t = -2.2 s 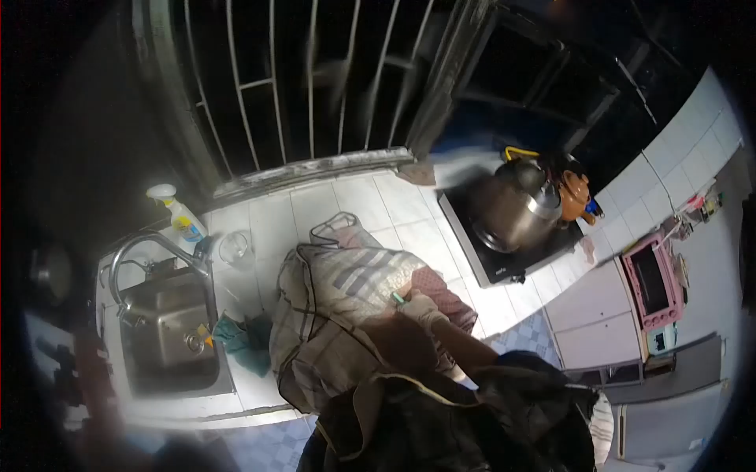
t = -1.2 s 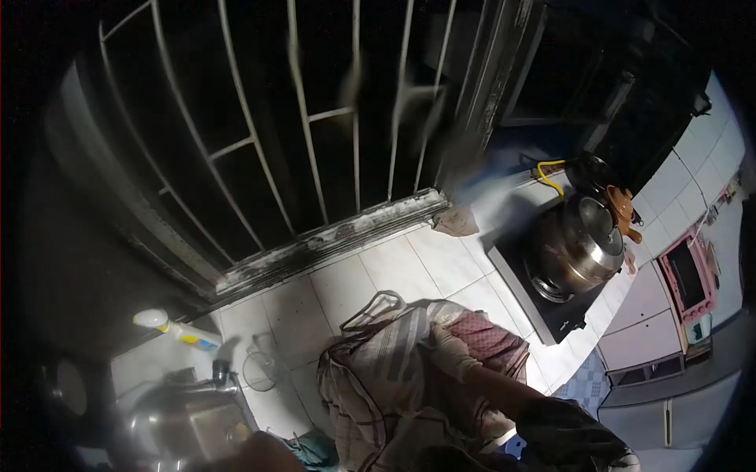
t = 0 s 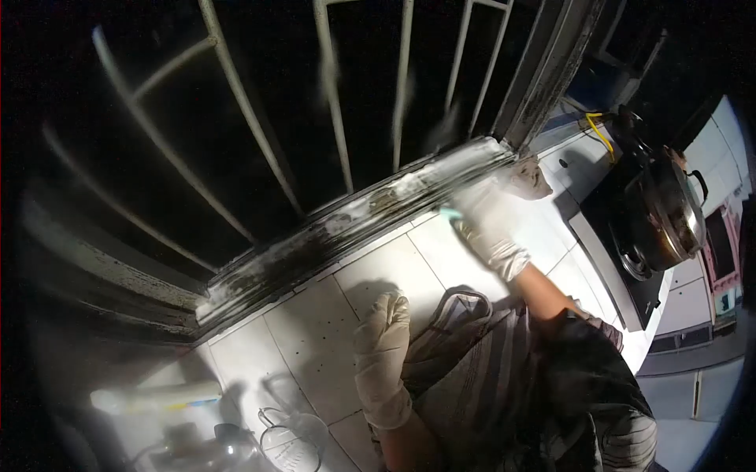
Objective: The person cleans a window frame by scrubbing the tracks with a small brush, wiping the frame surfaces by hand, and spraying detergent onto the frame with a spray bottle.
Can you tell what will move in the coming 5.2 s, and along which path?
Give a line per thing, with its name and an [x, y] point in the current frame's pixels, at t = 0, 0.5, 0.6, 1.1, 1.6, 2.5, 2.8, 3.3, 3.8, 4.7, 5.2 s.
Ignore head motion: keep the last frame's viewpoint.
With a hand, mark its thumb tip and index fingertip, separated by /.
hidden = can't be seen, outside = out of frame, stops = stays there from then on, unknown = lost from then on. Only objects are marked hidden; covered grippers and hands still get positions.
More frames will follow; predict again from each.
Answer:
small green toothbrush: [456, 217] [458, 192] [446, 180] [443, 169] [463, 166] [344, 219] [482, 164] [481, 163] [349, 220] [438, 172] [434, 182]
left hand: [403, 299]/[394, 301] [401, 296]/[395, 299] [403, 292]/[397, 294] [408, 287]/[412, 288] [412, 289]/[415, 291] [411, 293]/[420, 302] [413, 292]/[421, 301] [410, 295]/[419, 308] stops
right hand: [463, 218]/[458, 201] [466, 195]/[469, 194] [450, 180]/[456, 180] [418, 179]/[426, 180] [431, 172]/[436, 176] [345, 218]/[356, 219] [449, 164]/[461, 169] [438, 166]/[444, 170] [350, 217]/[355, 215] [418, 167]/[424, 169] [421, 181]/[435, 178]

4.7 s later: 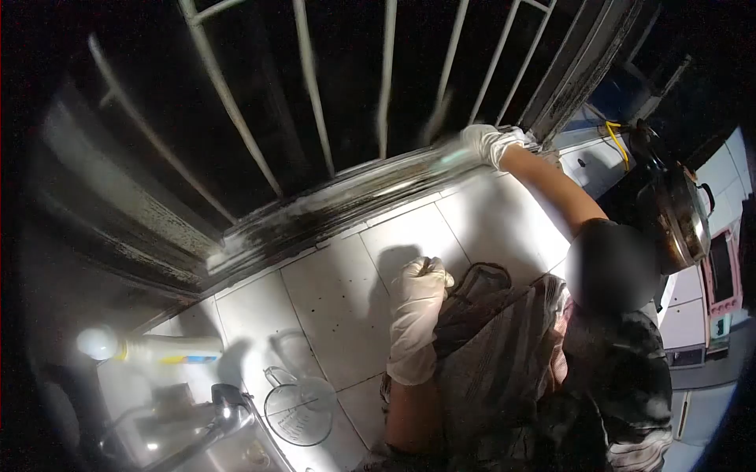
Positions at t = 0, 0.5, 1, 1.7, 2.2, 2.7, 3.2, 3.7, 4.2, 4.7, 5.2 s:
small green toothbrush: [463, 155] [464, 160] [403, 172] [433, 174] [324, 199] [321, 216] [285, 237] [242, 252] [223, 256] [222, 259] [215, 262]
left hand: [437, 262]/[443, 279] [433, 261]/[439, 275] [434, 267]/[441, 274] [433, 262]/[436, 270] [422, 262]/[423, 272] [431, 260]/[423, 259] [433, 264]/[426, 266] [424, 257]/[424, 254] [423, 252]/[406, 239] [429, 249]/[422, 240] [429, 247]/[424, 237]
right hand: [445, 148]/[449, 151] [452, 156]/[464, 157] [400, 167]/[419, 171] [420, 179]/[434, 176] [305, 218]/[311, 215] [324, 214]/[340, 209] [272, 236]/[298, 226] [234, 255]/[252, 242] [225, 257]/[236, 250] [218, 258]/[234, 249] [219, 271]/[232, 255]

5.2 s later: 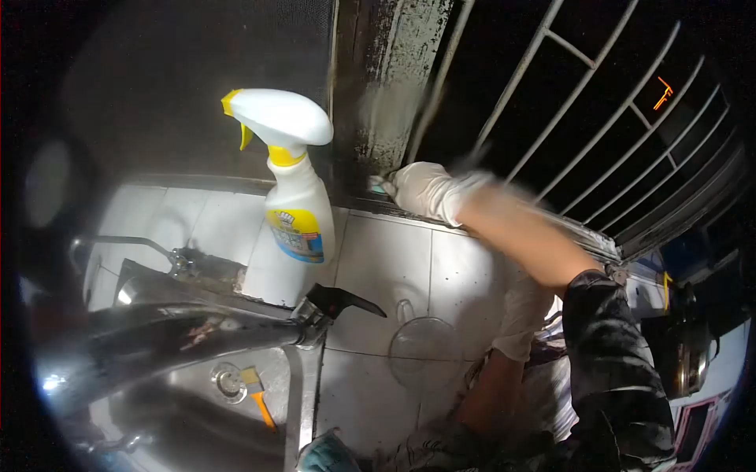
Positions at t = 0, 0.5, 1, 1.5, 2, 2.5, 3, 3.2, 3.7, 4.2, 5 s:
small green toothbrush: [385, 184] [371, 149] [398, 163] [395, 187] [394, 180] [413, 189] [399, 179] [413, 182] [399, 161] [392, 161] [385, 165]
left hand: [551, 280]/[545, 274] [521, 285]/[523, 279] [513, 273]/[515, 272] [513, 284]/[502, 283] [520, 285]/[511, 277] [520, 274]/[511, 282] [532, 273]/[526, 273] [519, 278]/[512, 279] [516, 277]/[511, 280] [521, 277]/[510, 279] [516, 281]/[508, 279]
right hand: [389, 194]/[401, 192] [352, 155]/[365, 159] [398, 176]/[406, 174] [416, 198]/[419, 198] [402, 196]/[397, 189] [428, 193]/[416, 182] [420, 186]/[419, 183] [425, 188]/[423, 187] [428, 177]/[420, 167] [415, 179]/[412, 167] [407, 186]/[410, 178]

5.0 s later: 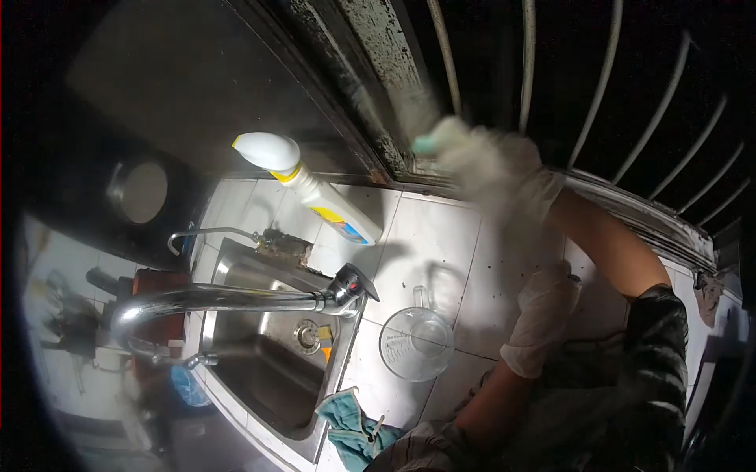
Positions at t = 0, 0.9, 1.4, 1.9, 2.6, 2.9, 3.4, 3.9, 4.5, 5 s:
small green toothbrush: [429, 145] [389, 57] [386, 67] [419, 136] [415, 68] [408, 71] [417, 67] [406, 86] [467, 135] [455, 161]
left hand: [571, 280]/[566, 276] [574, 277]/[566, 276] [560, 288]/[559, 280] [560, 272]/[555, 278] [564, 272]/[561, 271] [567, 272]/[559, 270] [567, 267]/[559, 269] [564, 274]/[557, 270] [562, 268]/[558, 273] [560, 265]/[559, 273]
right hand: [452, 165]/[461, 155] [434, 82]/[416, 60] [443, 86]/[423, 61] [447, 150]/[442, 136] [404, 93]/[426, 70] [403, 98]/[422, 73] [403, 99]/[422, 72] [404, 110]/[421, 79] [486, 150]/[494, 142] [477, 168]/[481, 168]

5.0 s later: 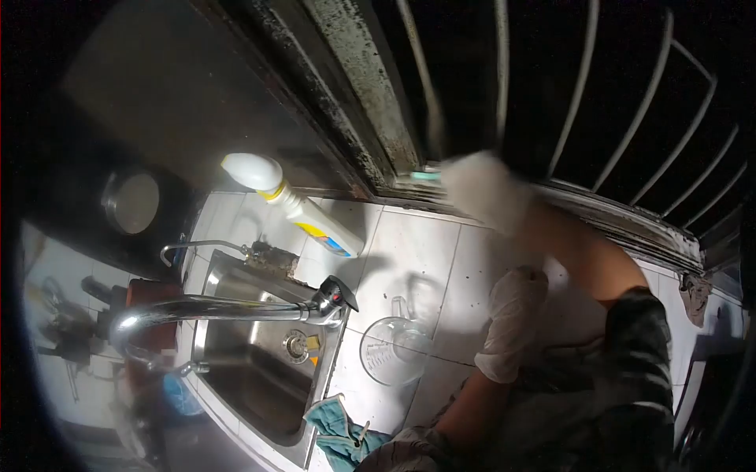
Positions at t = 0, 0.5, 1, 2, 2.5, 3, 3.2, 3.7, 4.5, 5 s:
small green toothbrush: [433, 176] [465, 178] [473, 184] [463, 184] [487, 186] [465, 196] [452, 194] [492, 195] [527, 183] [477, 179]
left hand: [538, 274]/[537, 281] [540, 277]/[538, 283] [546, 280]/[541, 283] [543, 287]/[538, 289] [542, 283]/[540, 284] [548, 293]/[546, 283] stops
right hand: [455, 182]/[459, 181] [475, 188]/[476, 185] [487, 192]/[491, 193] [450, 186]/[458, 190] [500, 188]/[506, 192] [479, 200]/[478, 196] [466, 200]/[474, 198] [502, 197]/[513, 204] [535, 186]/[540, 186] [500, 184]/[481, 175]

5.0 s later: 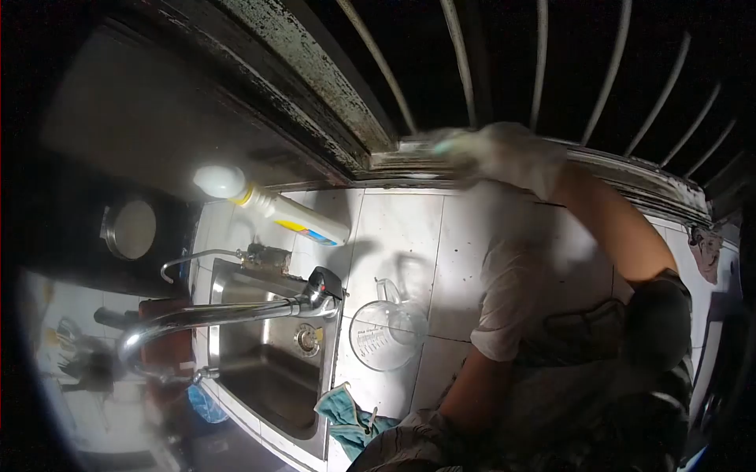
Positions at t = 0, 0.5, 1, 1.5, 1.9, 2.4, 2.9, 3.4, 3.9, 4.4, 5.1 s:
small green toothbrush: [451, 147] [440, 147] [416, 146] [503, 149] [503, 144] [479, 147] [449, 143] [434, 150] [489, 150] [502, 156] [479, 158]
left hand: [539, 255]/[534, 249] [541, 252]/[538, 239] [545, 256]/[544, 246] [536, 257]/[538, 253] [539, 260]/[537, 256] [531, 254]/[529, 248] [528, 248]/[526, 248] [555, 281]/[550, 267] [555, 266]/[548, 257] [549, 266]/[542, 253] [548, 257]/[539, 245]
right hand: [476, 149]/[455, 143] [461, 153]/[449, 149] [445, 148]/[437, 148] [526, 151]/[510, 144] [522, 145]/[509, 142] [493, 149]/[487, 146] [473, 150]/[469, 149] [458, 151]/[455, 152] [506, 151]/[498, 151] [511, 164]/[498, 157] [498, 168]/[487, 161]

